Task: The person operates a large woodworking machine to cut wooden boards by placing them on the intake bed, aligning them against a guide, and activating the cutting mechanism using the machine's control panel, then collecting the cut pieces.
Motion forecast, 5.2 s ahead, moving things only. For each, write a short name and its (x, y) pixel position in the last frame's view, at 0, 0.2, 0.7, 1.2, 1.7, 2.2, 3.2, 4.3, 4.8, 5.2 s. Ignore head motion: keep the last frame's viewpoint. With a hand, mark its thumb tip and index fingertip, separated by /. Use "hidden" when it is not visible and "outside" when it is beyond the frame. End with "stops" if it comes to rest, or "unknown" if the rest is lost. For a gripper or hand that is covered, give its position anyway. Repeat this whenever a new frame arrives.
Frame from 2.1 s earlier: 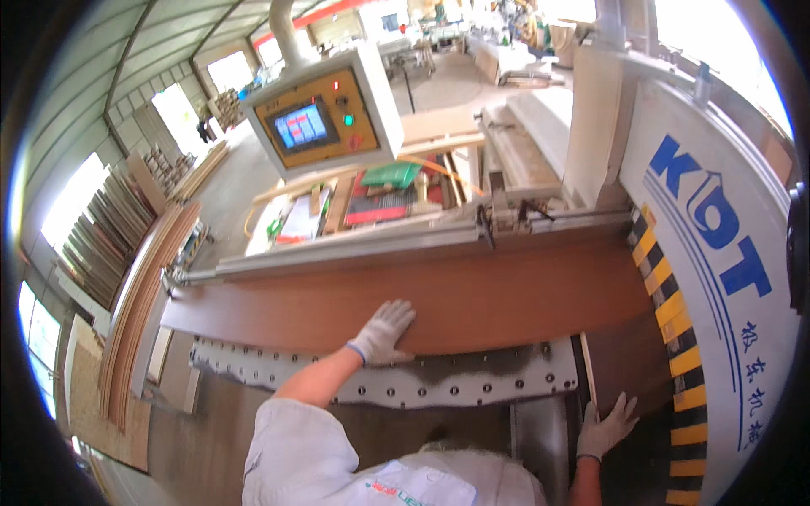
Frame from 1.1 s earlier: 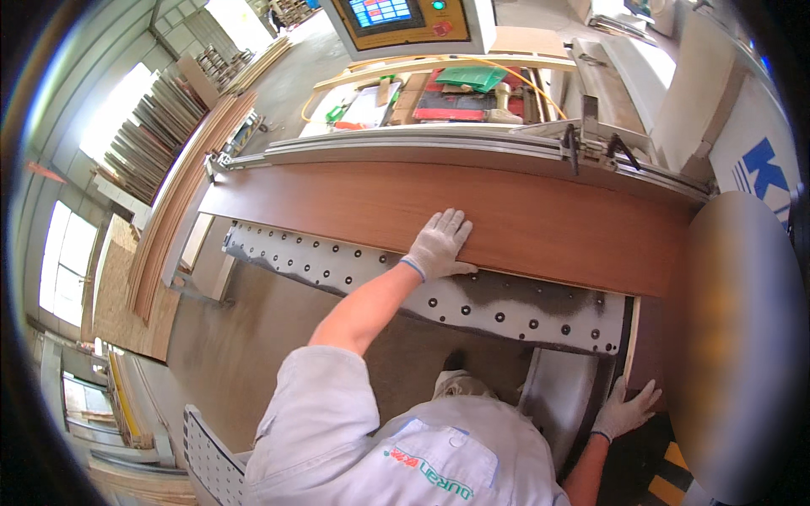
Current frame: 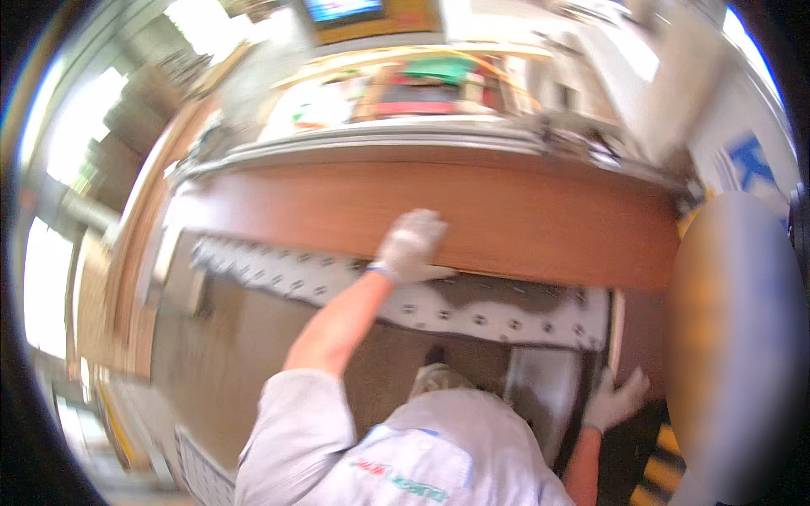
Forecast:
long reddish-brown boards: (424, 215) (371, 215) (304, 212) (279, 205) (274, 207) (246, 212) (260, 209) (280, 214) (278, 263) (403, 252)
dark brown rectangular offcut: (643, 339) (635, 350) (653, 355) stops
left hand: (445, 272)/(439, 225) (456, 276)/(447, 228) (387, 319)/(379, 281) (258, 302)/(241, 291) (217, 245)/(205, 246) (189, 226)/(199, 234) (191, 222)/(201, 227) (197, 223)/(206, 229) (166, 271)/(175, 274) (175, 238)/(173, 242)
right hand: (610, 372)/(639, 370) (621, 373)/(648, 371) (511, 333)/(547, 325) (348, 247)/(377, 216) (338, 256)/(364, 225) (335, 226)/(356, 223) (310, 226)/(325, 223) (294, 246)/(311, 236) (302, 288)/(325, 300) (261, 305)/(283, 305)

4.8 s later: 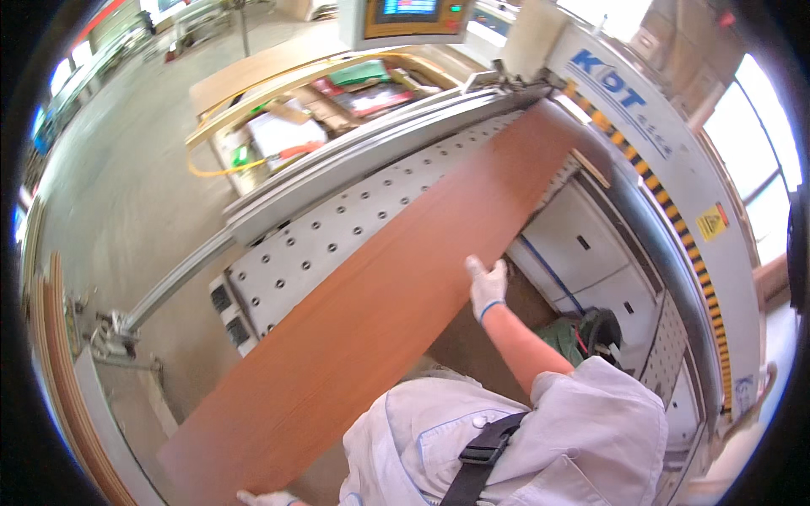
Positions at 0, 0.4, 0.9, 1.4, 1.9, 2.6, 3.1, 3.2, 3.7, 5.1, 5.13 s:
long reddish-brown boards: (399, 291) (415, 232) (446, 185) (466, 190) (500, 136) stops
dark brown rectangular offcut: (592, 164) (592, 164) (592, 164) (592, 164) (607, 176) (671, 328) (629, 373) (634, 372) (661, 352) (678, 354) (678, 354)
pale wood offcut with brown edge: hidden hidden hidden hidden hidden hidden (606, 156) (616, 169) (638, 208) (667, 292) (667, 292)
narrow dark brown wood strip: hidden hidden hidden hidden hidden hidden (613, 198) (623, 212) (648, 255) hidden hidden
left hand: (234, 486)/(238, 480) (188, 435)/(186, 446) (472, 213)/(449, 186) (550, 151)/(533, 130) (604, 171)/(597, 159) (574, 145)/(571, 139) (610, 177)/(601, 167) (619, 191)/(610, 180) (642, 243)/(635, 229) (368, 378)/(366, 376) (347, 396)/(343, 392)
right hand: (474, 261)/(488, 257) (456, 319)/(458, 304) (576, 298)/(575, 295) (600, 302)/(600, 302) (619, 219)/(629, 218) (652, 303)/(664, 311) (661, 360)/(665, 371) (665, 359)/(670, 370) (643, 337)/(662, 346) (543, 287)/(538, 278) (537, 290)/(531, 281)

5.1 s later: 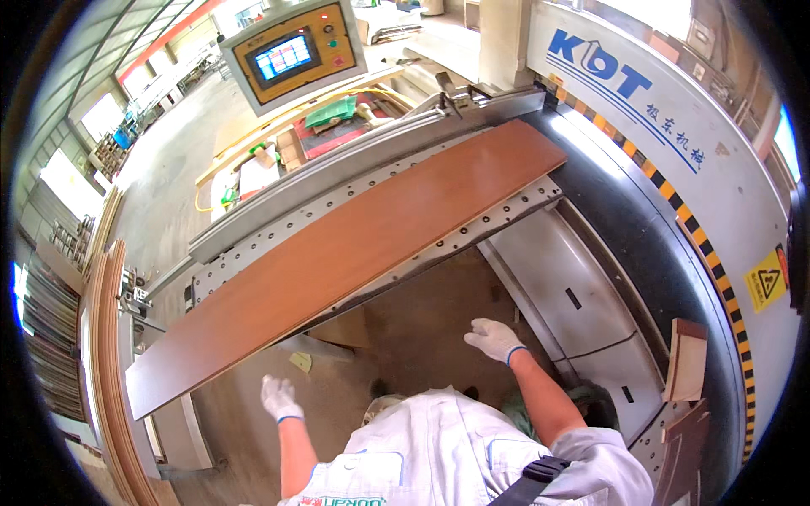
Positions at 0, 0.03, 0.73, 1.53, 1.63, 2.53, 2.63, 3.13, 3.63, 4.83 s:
long reddish-brown boards: (348, 250) (348, 250) (269, 318) (313, 368) (317, 374) (327, 424) (321, 400) (78, 318) (182, 425) (242, 323)
left hand: (266, 377)/(271, 375) (250, 385)/(256, 383) (204, 400)/(210, 395) (239, 412)/(237, 414) (244, 421)/(242, 422) (253, 495)/(237, 497) (247, 485)/(231, 486) (121, 449)/(119, 425) (151, 462)/(162, 451) (266, 373)/(276, 381)
right hand: (470, 338)/(478, 325) (459, 340)/(467, 327) (335, 305)/(338, 311) (357, 392)/(353, 384) (368, 395)/(362, 385) (387, 406)/(346, 383) (372, 415)/(345, 366) (157, 473)/(161, 440) (134, 423)/(145, 398) (253, 236)/(267, 234)

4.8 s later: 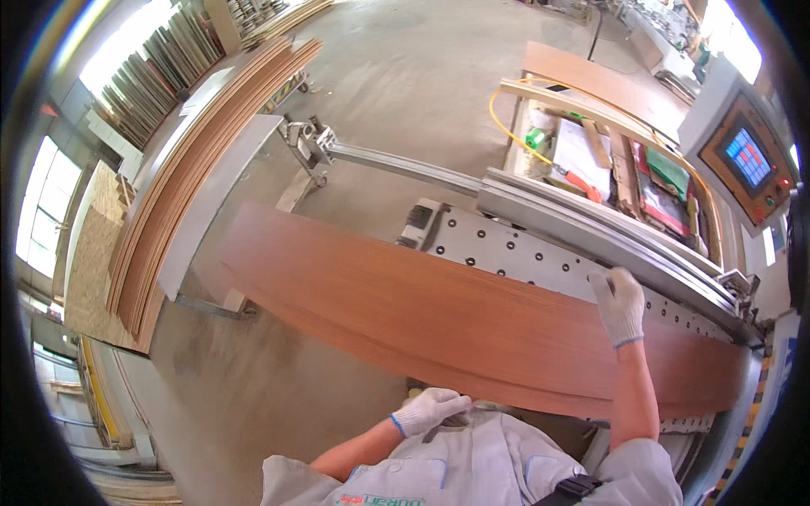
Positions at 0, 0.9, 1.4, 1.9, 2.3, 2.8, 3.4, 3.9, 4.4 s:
long reddish-brown boards: (481, 329) (616, 345) (647, 341) (633, 322) (503, 277) (503, 265) (485, 255) (489, 260) (663, 346)
left hand: (463, 400)/(463, 410) (316, 246)/(318, 246) (336, 236)/(342, 237) (338, 250)/(338, 251) (340, 248)/(356, 262) (359, 253)/(369, 265) (369, 248)/(380, 265) (351, 250)/(364, 261) (407, 250)/(382, 244)
right hand: (593, 280)/(603, 291) (602, 346)/(620, 346) (619, 336)/(634, 337) (600, 339)/(632, 330) (580, 368)/(629, 340) (596, 365)/(642, 337) (604, 362)/(648, 335) (594, 366)/(642, 341) (627, 372)/(660, 370)

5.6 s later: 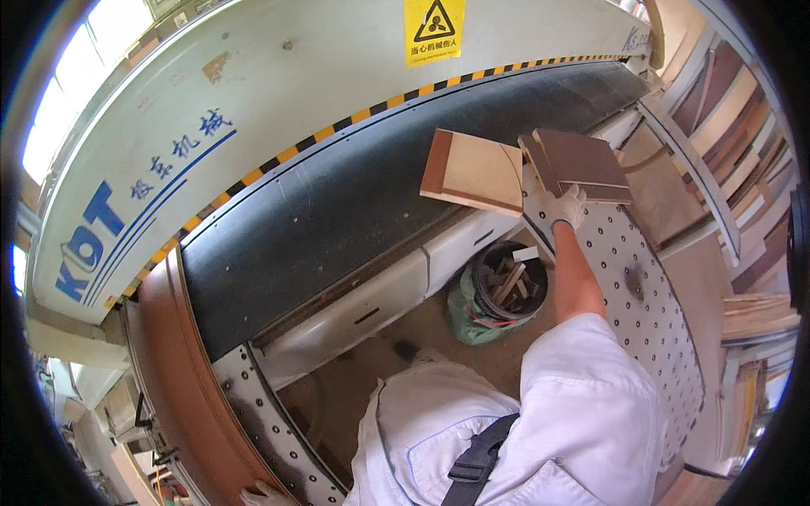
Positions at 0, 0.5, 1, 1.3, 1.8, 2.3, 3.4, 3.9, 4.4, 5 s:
long reddish-brown boards: (202, 424) (202, 419) (197, 448) (194, 442) (164, 499) (164, 499) outside outside outside outside
narrow dark brown wood strip: (471, 202) (472, 168) (214, 271) (213, 258) (210, 237) (211, 257) hidden hidden hidden hidden
left hand: (259, 483)/(244, 491) (247, 468)/(233, 478) (260, 471)/(241, 480) (264, 467)/(244, 477) (193, 499)/outside unknown
right hand: (545, 193)/(568, 188) (482, 193)/(488, 182) (220, 310)/(210, 282) (208, 291)/(200, 262) (199, 280)/(194, 266) (210, 283)/(201, 267) (204, 270)/(200, 252) (242, 432)/(214, 421) outside outside

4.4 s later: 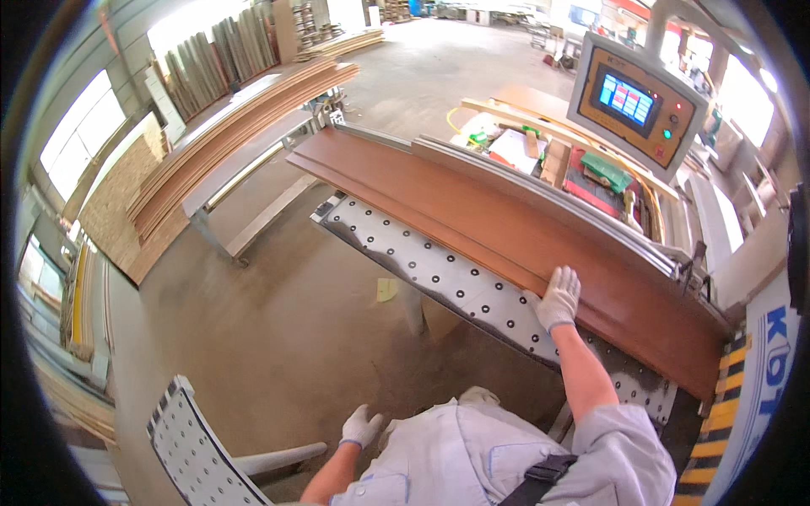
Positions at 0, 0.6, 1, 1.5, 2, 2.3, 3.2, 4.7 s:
long reddish-brown boards: (500, 234) (431, 191) (415, 173) (409, 174) (367, 152) (361, 154) (373, 161) (327, 233)
left hand: (381, 417)/(366, 407) (341, 437)/(341, 443) (286, 344)/(287, 347) (296, 255)/(299, 259) (311, 183)/(319, 191) (309, 184)/(315, 192) (319, 172)/(326, 180) (248, 240)/(254, 249)
right hand: (527, 293)/(561, 268) (423, 240)/(450, 216) (414, 243)/(440, 220) (404, 239)/(432, 216) (418, 251)/(439, 240) (390, 230)/(402, 224) (482, 288)/(493, 274) (406, 319)/(412, 319)

